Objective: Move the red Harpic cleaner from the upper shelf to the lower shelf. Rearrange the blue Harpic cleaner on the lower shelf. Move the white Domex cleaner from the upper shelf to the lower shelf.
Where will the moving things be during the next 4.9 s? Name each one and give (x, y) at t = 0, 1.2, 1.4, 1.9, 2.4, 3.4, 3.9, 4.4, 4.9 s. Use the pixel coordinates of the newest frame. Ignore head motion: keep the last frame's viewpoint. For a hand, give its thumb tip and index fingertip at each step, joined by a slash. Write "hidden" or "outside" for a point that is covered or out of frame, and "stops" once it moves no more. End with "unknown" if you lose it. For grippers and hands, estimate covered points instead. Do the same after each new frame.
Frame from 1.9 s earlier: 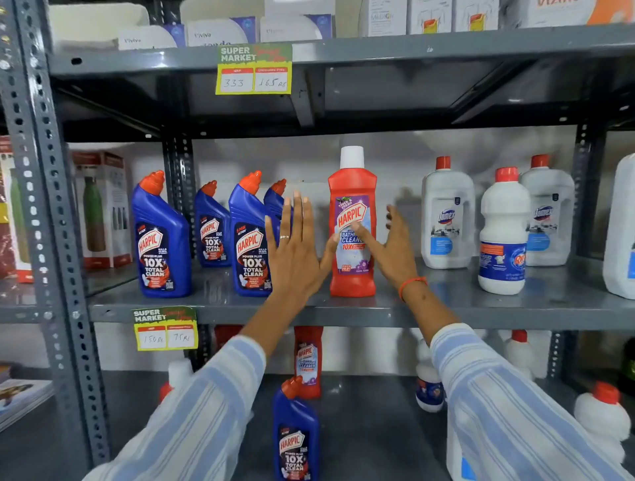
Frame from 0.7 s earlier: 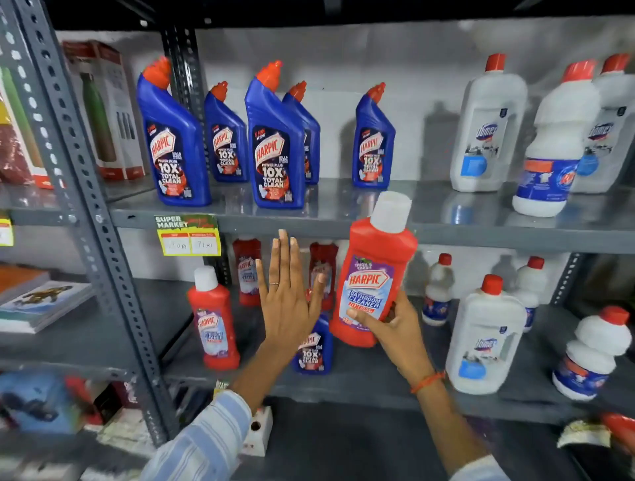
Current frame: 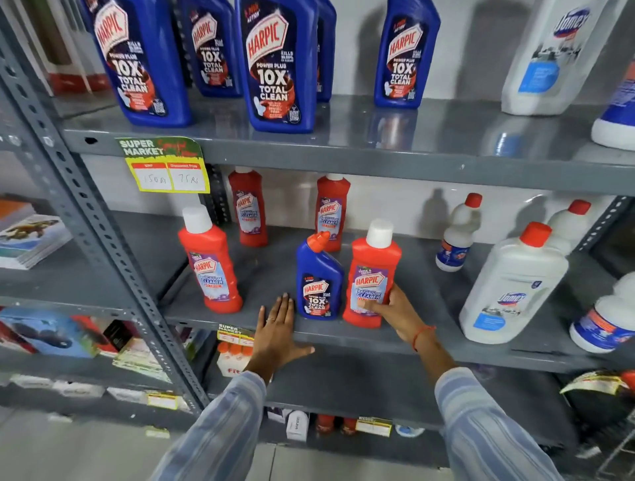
blue Harpic bottle with orange cap: (319, 280) (310, 291) (321, 291) (454, 75) (438, 36) (433, 49) stops
small white contoured bottle with red cap: (620, 111) (620, 111) (620, 111) (620, 111) (620, 111) (620, 111) outside outside outside
left hand: (315, 343)/(289, 296) (293, 358)/(290, 298) (295, 325)/(296, 300) (362, 159)/(336, 113) (404, 176)/(365, 102) (552, 140)/(521, 64) (634, 132)/(574, 86) (629, 161)/(593, 107) (519, 315)/(480, 267)
right hand: (359, 307)/(366, 285) (312, 302)/(322, 274) (323, 297)/(335, 269) (466, 64)/outside (447, 11)/outside outside outside outside (591, 297)/(631, 283)

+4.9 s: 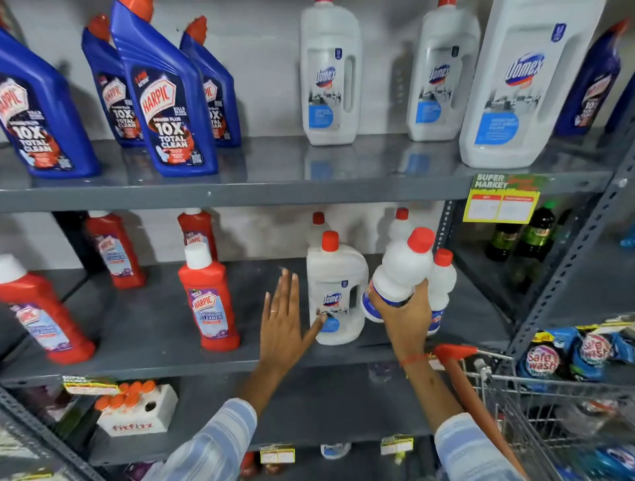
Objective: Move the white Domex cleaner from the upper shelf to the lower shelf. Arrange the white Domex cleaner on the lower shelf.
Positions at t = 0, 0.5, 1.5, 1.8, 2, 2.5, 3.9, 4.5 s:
small white contoured bottle with red cap: (400, 275) (387, 287) (376, 313) (376, 313) (376, 313) (376, 313) (376, 294) (333, 301)
large white Domex bottle with handle: (335, 291) (335, 291) (340, 290) (356, 230) (368, 137) (361, 66) (349, 117) (349, 117)
left hand: (325, 313)/(293, 276) (321, 366)/(300, 323) (296, 333)/(300, 304) (277, 253)/(276, 229) (291, 190)/(275, 158) (303, 163)/(278, 128) (301, 377)/(283, 324) (296, 376)/(284, 325)
right hand: (369, 287)/(399, 271) (366, 302)/(392, 293) (305, 311)/(356, 282) (304, 264)/(385, 220) (303, 170)/(412, 111) (305, 79)/(384, 39) (357, 327)/(379, 303) (317, 335)/(338, 312)

